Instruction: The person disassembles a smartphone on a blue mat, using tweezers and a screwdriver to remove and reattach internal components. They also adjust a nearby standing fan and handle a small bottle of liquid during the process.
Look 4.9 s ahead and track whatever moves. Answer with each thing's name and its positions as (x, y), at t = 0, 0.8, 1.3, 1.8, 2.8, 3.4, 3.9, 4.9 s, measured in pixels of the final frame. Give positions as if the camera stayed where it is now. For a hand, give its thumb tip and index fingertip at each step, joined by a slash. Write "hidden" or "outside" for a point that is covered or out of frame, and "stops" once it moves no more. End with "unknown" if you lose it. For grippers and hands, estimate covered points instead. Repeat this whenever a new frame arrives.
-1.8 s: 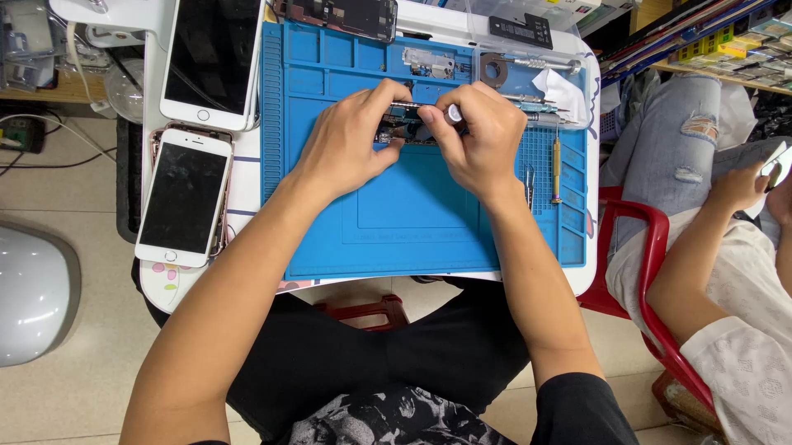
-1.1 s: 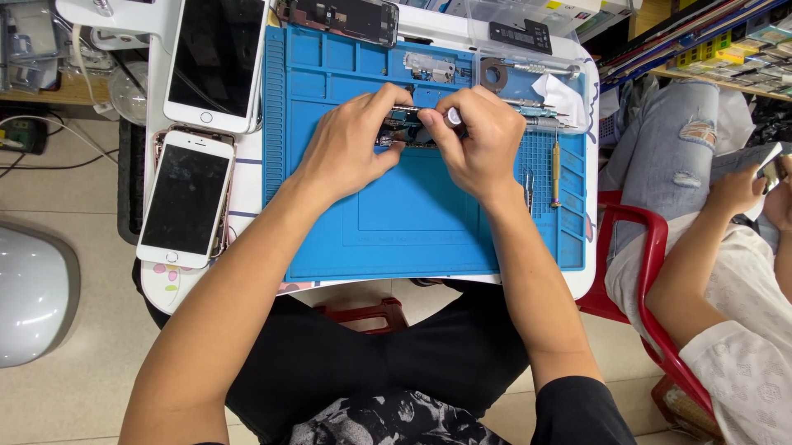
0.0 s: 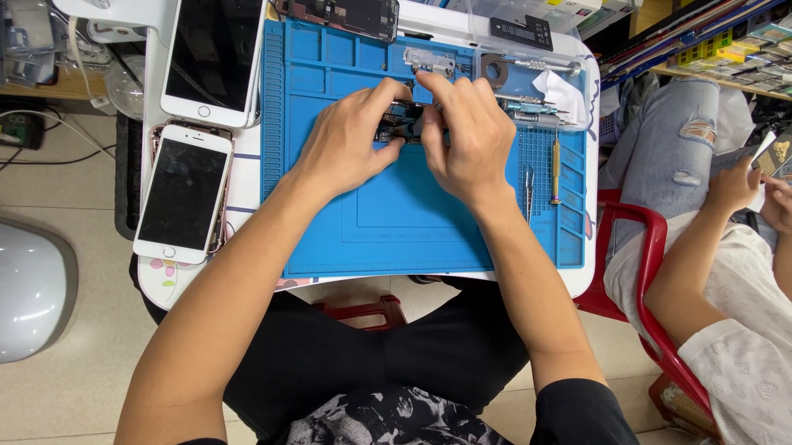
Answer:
opened black smartphone chassis: (412, 122) (410, 122) (412, 122) (410, 124) (436, 124) stops
silver precision screwdriver: hidden hidden hidden hidden (585, 116) (588, 163) stops
curved metal tweezers: (528, 194) (528, 194) (528, 194) (528, 194) (528, 194) (528, 194) (528, 194) (543, 217)
right hand: (438, 101)/(423, 76) (423, 104)/(427, 69) (428, 103)/(430, 71) (421, 106)/(427, 71) (597, 132)/(607, 140) (585, 177)/(590, 178) (581, 173)/(586, 181) (548, 220)/(548, 219)

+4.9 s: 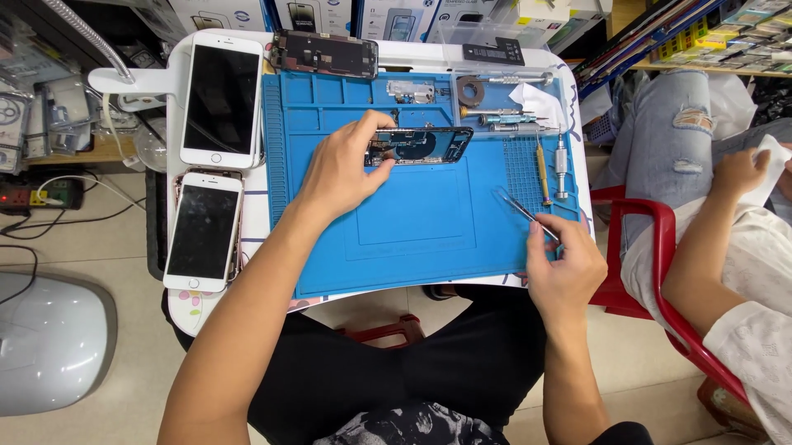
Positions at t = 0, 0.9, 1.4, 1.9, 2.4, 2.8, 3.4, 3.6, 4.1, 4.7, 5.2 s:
curved metal tweezers: (530, 218) (437, 176) (436, 176) (442, 167) (436, 168) (437, 168) (436, 170) (438, 173) (436, 179) stops
right hand: (537, 220)/(536, 220) (407, 179)/(410, 179) (414, 181)/(412, 173) (420, 164)/(424, 161) (414, 166)/(416, 166) (415, 164)/(418, 166) (415, 164)/(415, 165) (416, 168)/(416, 168) (412, 178)/(410, 178) stops

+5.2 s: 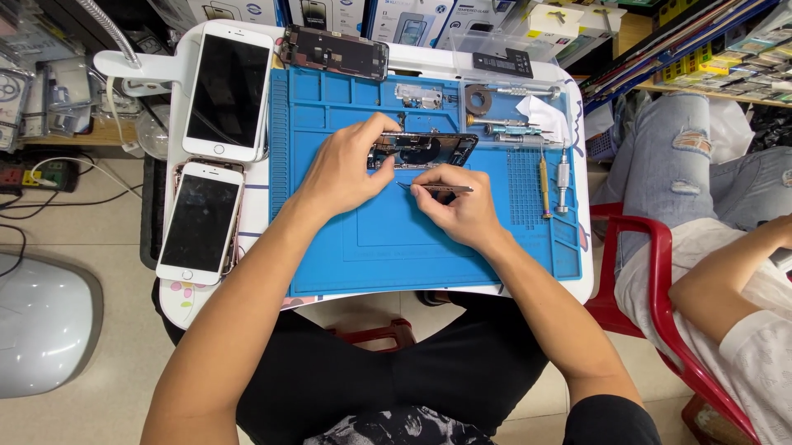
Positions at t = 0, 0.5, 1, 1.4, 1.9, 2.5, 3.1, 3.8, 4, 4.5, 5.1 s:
opened black smartphone chassis: (422, 150) (422, 150) (424, 155) (422, 152) (422, 153) (418, 153) (416, 146) (419, 153) (419, 153) (408, 154) (405, 154)
silver precision screwdriver: (563, 178) (563, 178) (563, 178) (563, 178) (563, 178) (563, 178) (563, 178) (559, 166) (475, 156) (438, 138) (433, 136)
curved metal tweezers: (437, 187) (459, 207) (528, 204) (548, 190) (537, 187) (503, 208) (496, 200) stops
right hand: (414, 184)/(412, 185) (440, 197)/(437, 200) (508, 189)/(506, 188) (528, 174)/(526, 173) (522, 173)/(520, 172) (502, 199)/(489, 190) (577, 177)/(583, 175) (574, 165)/(576, 166) (491, 138)/(486, 144) (415, 129)/(423, 140) (410, 128)/(420, 141)

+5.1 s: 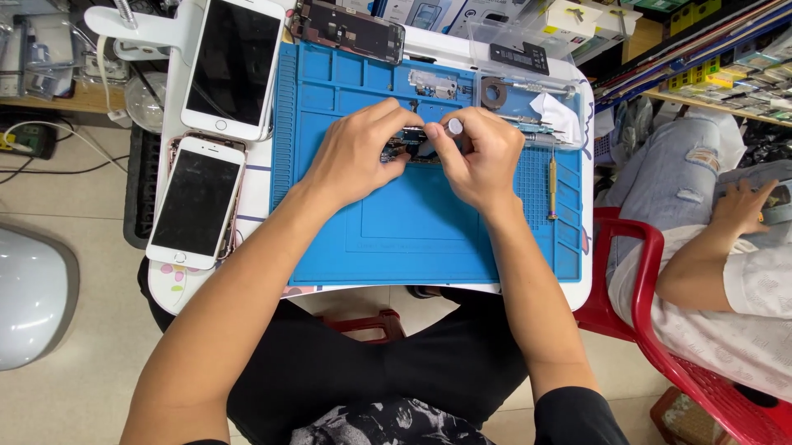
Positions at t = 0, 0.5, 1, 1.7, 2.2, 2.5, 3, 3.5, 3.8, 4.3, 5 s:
opened black smartphone chassis: (420, 145) (418, 144) (420, 144) (415, 145) (403, 143) (411, 145) (412, 147) stops
left hand: (403, 157)/(419, 128) (404, 158)/(421, 127) (404, 157)/(420, 127) (402, 157)/(420, 129) (404, 151)/(409, 135) (405, 158)/(410, 135) (404, 159)/(410, 135) (406, 160)/(407, 148) (404, 158)/(416, 138) (405, 158)/(415, 138) (410, 158)/(413, 146)
right hand: (431, 117)/(439, 132) (429, 115)/(440, 134) (432, 117)/(440, 134) (429, 121)/(441, 135) (411, 129)/(412, 114) (431, 123)/(419, 106) (431, 129)/(423, 101) (428, 139)/(423, 111) (438, 140)/(432, 112) (425, 141)/(427, 111) (432, 144)/(423, 118)

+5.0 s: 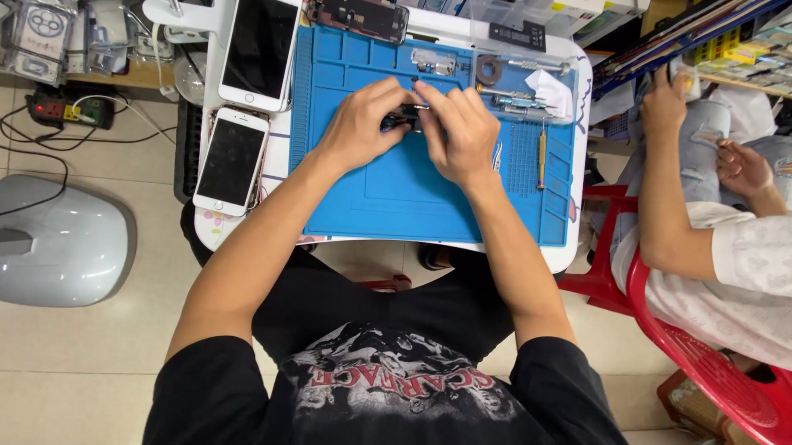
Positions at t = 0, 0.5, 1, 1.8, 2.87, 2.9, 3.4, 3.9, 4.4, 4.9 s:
left hand: (410, 122)/(411, 110) (408, 125)/(414, 108) (402, 127)/(410, 95) (402, 123)/(419, 96) stops

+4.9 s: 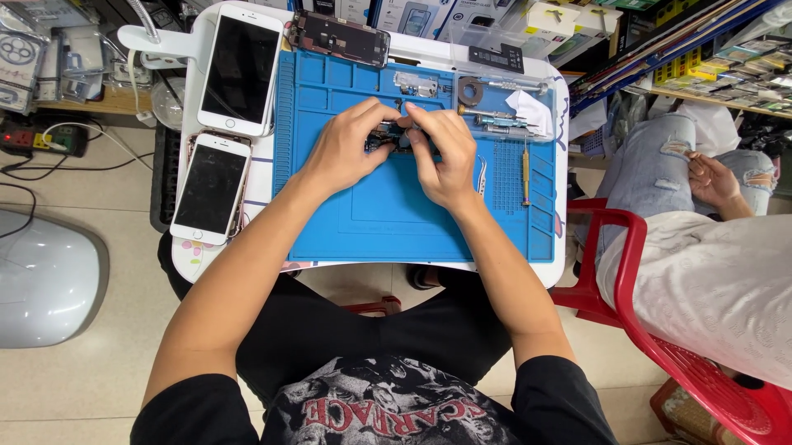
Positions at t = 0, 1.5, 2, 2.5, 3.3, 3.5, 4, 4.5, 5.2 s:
opened black smartphone chassis: (402, 137) (414, 136) stops
silver precision screwdriver: hidden (565, 156) (552, 164) stops
curved metal tweezers: (481, 179) (481, 179) (481, 179) (481, 179) (481, 181) (478, 201) (474, 213) (481, 197) (465, 172)
right hand: (413, 129)/(406, 105) (564, 166)/(573, 182) (550, 174)/(556, 176) (548, 168)/(563, 169) (481, 189)/(476, 189) (477, 201)/(463, 197) (483, 203)/(473, 204) (460, 205)/(470, 196) (446, 173)/(445, 169)

